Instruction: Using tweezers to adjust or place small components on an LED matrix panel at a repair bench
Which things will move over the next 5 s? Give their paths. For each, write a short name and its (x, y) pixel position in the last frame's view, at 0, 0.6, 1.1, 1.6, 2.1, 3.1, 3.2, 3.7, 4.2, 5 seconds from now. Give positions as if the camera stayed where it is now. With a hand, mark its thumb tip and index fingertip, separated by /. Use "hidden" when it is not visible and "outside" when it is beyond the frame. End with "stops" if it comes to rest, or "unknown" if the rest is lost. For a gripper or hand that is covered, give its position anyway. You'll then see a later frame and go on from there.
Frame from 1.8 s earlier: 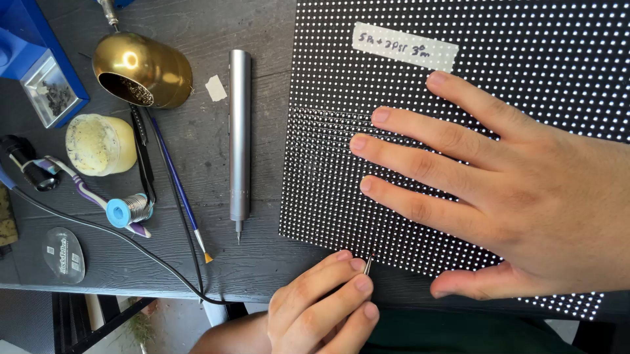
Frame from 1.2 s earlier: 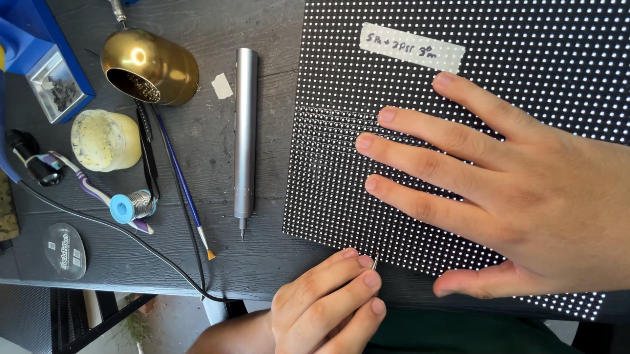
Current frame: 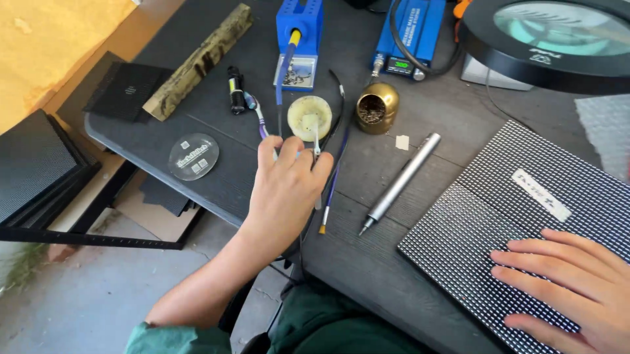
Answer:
silver metal tweezers: (317, 162) (338, 178) (564, 300) (552, 310) (609, 264) outside outside (534, 349) (532, 351) (528, 344)
black tweezers: (324, 145) (356, 170) (443, 256) outside (469, 287) (458, 288) (459, 284) (484, 301) (485, 309) (487, 313)
left hand: (306, 166)/(315, 174) (356, 182)/(353, 183) (568, 290)/(566, 308) (584, 330)/(629, 308) (444, 245)/(459, 220) (514, 280)/(537, 266) (515, 281)/(520, 271) (515, 275)/(521, 282) (513, 280)/(522, 286) (511, 283)/(519, 289)
right hand: (500, 319)/(492, 271) (533, 312)/(527, 265) (602, 311)/(575, 276) (611, 285)/(613, 260) (547, 274)/(538, 252) (565, 331)/(573, 316) (542, 329)/(565, 313) (517, 333)/(529, 328) (519, 334)/(524, 329) (518, 326)/(520, 321)

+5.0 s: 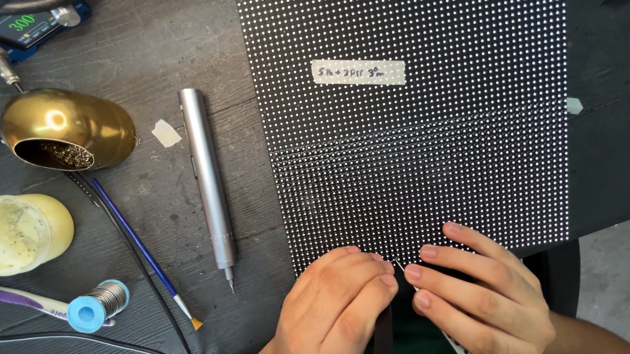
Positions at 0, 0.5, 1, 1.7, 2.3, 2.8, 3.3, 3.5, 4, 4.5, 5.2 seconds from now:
silver metal tweezers: (443, 327) (446, 330) (449, 324) (452, 323) (446, 322) (447, 324) (454, 325) (456, 325) (459, 325) (451, 327) (452, 329)
left hand: (377, 297)/(391, 284) (374, 296)/(389, 282) (370, 296)/(385, 283) (368, 298)/(386, 282) (367, 296)/(386, 282) (372, 296)/(386, 281) (368, 304)/(385, 284) stops

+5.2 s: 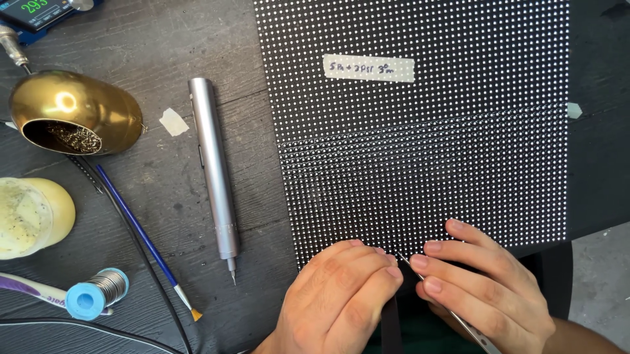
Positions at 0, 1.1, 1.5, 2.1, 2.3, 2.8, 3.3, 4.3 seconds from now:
silver metal tweezers: (459, 319) (485, 310) (502, 308) (517, 311) (523, 313) (554, 330) (559, 345) (535, 334)
black tweezers: (390, 323) (390, 323) (389, 322) (388, 324) (390, 325) (400, 325) (402, 323) (429, 352)
left hand: (379, 293)/(395, 275) (385, 288)/(397, 278) (384, 292)/(397, 275) (382, 303)/(404, 278) (386, 301)/(406, 279) (411, 307)/(411, 279) (416, 292)/(421, 281) (421, 323)/(436, 300)
right hand: (424, 289)/(428, 282) (433, 286)/(435, 269) (445, 289)/(445, 267) (456, 288)/(461, 272) (461, 292)/(467, 274) (489, 314)/(495, 294) (489, 318)/(490, 300) (477, 311)/(479, 296)

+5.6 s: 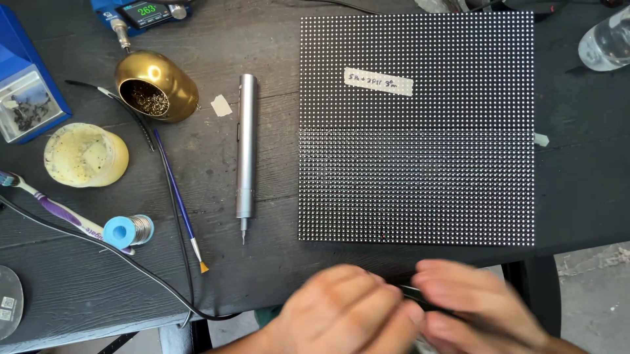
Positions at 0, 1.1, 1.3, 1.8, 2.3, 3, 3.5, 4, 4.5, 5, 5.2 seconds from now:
silver metal tweezers: (421, 344) (375, 218) (378, 218) (383, 215) stops
black tweezers: (418, 298) (465, 237) (457, 237) (458, 240) (457, 243) (455, 240) (457, 242) (458, 239) stops
left hand: (412, 311)/(416, 311) (373, 238)/(376, 232) (376, 239)/(379, 236) (378, 234)/(383, 235) (382, 234)/(385, 236) (380, 238)/(384, 236) (378, 244)/(384, 239) (383, 242)/(384, 238) (382, 234)/(386, 237) (382, 233)/(382, 227) (379, 233)/(387, 234)
right hand: (434, 334)/(434, 317) (421, 240)/(426, 216) (418, 239)/(422, 219) (415, 238)/(417, 219) (413, 240)/(415, 219) (413, 236)/(418, 216) stops

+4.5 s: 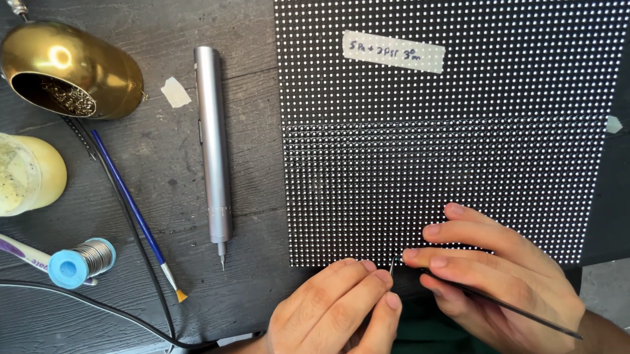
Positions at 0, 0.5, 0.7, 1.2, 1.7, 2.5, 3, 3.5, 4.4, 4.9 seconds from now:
silver metal tweezers: (391, 270) (389, 266) (387, 265) (386, 268) (389, 264) (390, 256) (390, 254) (389, 254) (387, 258) (381, 257)
black tweezers: (492, 298) (489, 296) (488, 295) (487, 295) (491, 295) (488, 292) (489, 289) (486, 288) stops
left hand: (386, 293)/(391, 298) (385, 287)/(386, 278) (381, 290)/(392, 291) (378, 301)/(389, 295) (383, 291)/(390, 291) (384, 278)/(389, 281) (382, 276)/(391, 278) (379, 276)/(388, 278) (379, 277)/(384, 281) (372, 277)/(377, 280)

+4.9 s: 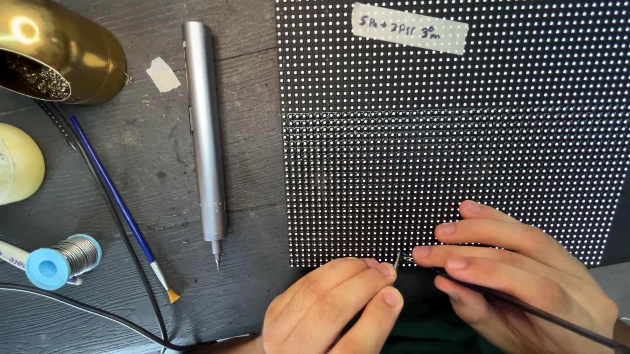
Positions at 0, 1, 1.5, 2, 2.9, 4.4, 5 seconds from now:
black tweezers: (512, 300) (519, 303) (524, 304) (523, 304) (523, 306) stops
left hand: (386, 286)/(393, 290) (386, 285)/(394, 293) (390, 290)/(397, 294) (385, 300)/(395, 292) (388, 303)/(403, 298) stops

